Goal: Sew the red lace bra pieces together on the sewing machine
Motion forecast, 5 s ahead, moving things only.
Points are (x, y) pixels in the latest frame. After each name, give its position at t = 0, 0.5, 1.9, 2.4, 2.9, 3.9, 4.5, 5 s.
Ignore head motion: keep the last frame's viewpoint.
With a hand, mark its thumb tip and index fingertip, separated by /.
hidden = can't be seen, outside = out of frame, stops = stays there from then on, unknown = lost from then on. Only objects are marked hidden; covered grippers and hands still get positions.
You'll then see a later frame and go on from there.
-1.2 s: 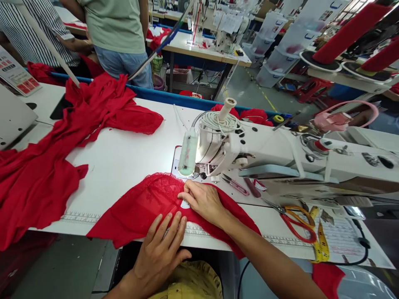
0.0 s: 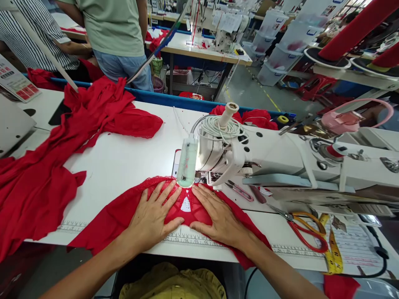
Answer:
right hand: (191, 224)/(193, 187) (191, 224)/(193, 188) (191, 224)/(194, 188) (191, 224)/(192, 189) (191, 225)/(191, 189) (191, 225)/(192, 189) (191, 225)/(192, 189) (195, 219)/(190, 195)

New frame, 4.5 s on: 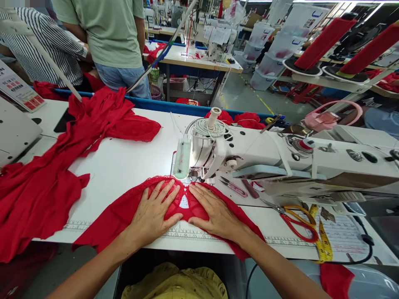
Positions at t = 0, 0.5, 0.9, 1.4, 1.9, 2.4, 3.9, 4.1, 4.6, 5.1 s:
red lace bra piece with white center: (183, 208) (184, 207) (185, 213) (163, 227) (165, 237) (165, 236) (164, 233) stops
pink thread snips: (234, 187) (234, 187) (234, 187) (230, 185) (193, 212) (191, 207) (178, 205) stops
left hand: (179, 211)/(179, 186) (179, 207)/(178, 188) (177, 196)/(175, 194) (162, 193)/(165, 193) (171, 201)/(175, 195) (166, 206)/(170, 210) (173, 201)/(170, 204) stops
right hand: (190, 220)/(189, 186) (193, 214)/(188, 192) (211, 211)/(204, 210) (233, 185)/(227, 180) (174, 221)/(177, 208) (172, 218)/(183, 211) (179, 209)/(179, 212) stops

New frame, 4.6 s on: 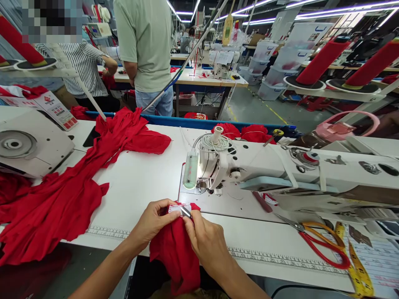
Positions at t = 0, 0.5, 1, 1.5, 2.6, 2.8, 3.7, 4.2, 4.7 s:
pink thread snips: (188, 214) (189, 214) (187, 215) (187, 215) (189, 216) (189, 216) (190, 220) (193, 221) (193, 218)

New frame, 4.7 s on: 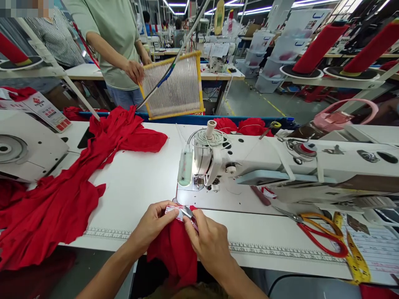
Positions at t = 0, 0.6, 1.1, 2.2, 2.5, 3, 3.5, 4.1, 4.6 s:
red lace bra piece with white center: (175, 241) (175, 241) (175, 241) (175, 239) (177, 239) (176, 240) (176, 241) (175, 242) (158, 238)
pink thread snips: (190, 216) (189, 216) (189, 215) (205, 208) (203, 212) (194, 220) (192, 219) (190, 218) (235, 205)
left hand: (183, 208)/(183, 214) (182, 208)/(184, 211) (183, 209)/(183, 214) (180, 210)/(180, 216) (180, 209)/(181, 214) (182, 212)/(183, 215) (181, 208)/(178, 218) (180, 206)/(174, 220) (159, 186)/(155, 198)
right hand: (188, 217)/(190, 218) (190, 217)/(190, 220) (188, 217)/(190, 222) (201, 208)/(201, 211) (199, 212)/(200, 216) (192, 223)/(192, 223) (190, 222)/(190, 220) (189, 221)/(190, 222) (210, 222)/(206, 215)

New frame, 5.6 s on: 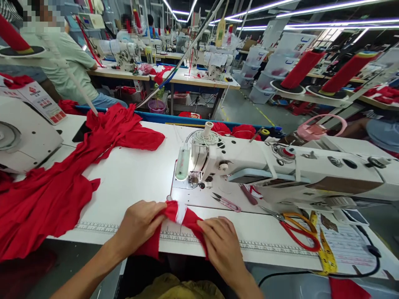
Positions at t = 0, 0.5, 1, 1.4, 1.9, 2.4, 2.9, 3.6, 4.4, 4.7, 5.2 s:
red lace bra piece with white center: (178, 218) (182, 206) (188, 206) stops
left hand: (161, 212)/(167, 210) (159, 184)/(166, 180) (183, 207)/(189, 207) (178, 200)/(185, 201) (184, 194)/(182, 202) (184, 196)/(186, 197) (182, 203)/(188, 196) (185, 208)/(186, 191) (181, 208)/(186, 196) stops
right hand: (209, 230)/(200, 221) (220, 205)/(211, 196) (196, 207)/(189, 204) (193, 206)/(187, 205) (193, 205)/(188, 198) (193, 207)/(188, 198) (198, 205)/(188, 199) (191, 208)/(187, 194) stops

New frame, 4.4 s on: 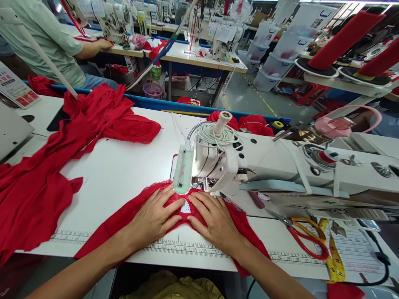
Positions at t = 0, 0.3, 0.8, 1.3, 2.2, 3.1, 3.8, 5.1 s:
right hand: (190, 214)/(188, 198) (191, 213)/(189, 197) (192, 213)/(188, 197) (190, 212)/(185, 195) (199, 216)/(194, 199) (196, 214)/(189, 199) (200, 216)/(190, 201) (194, 213)/(190, 196)

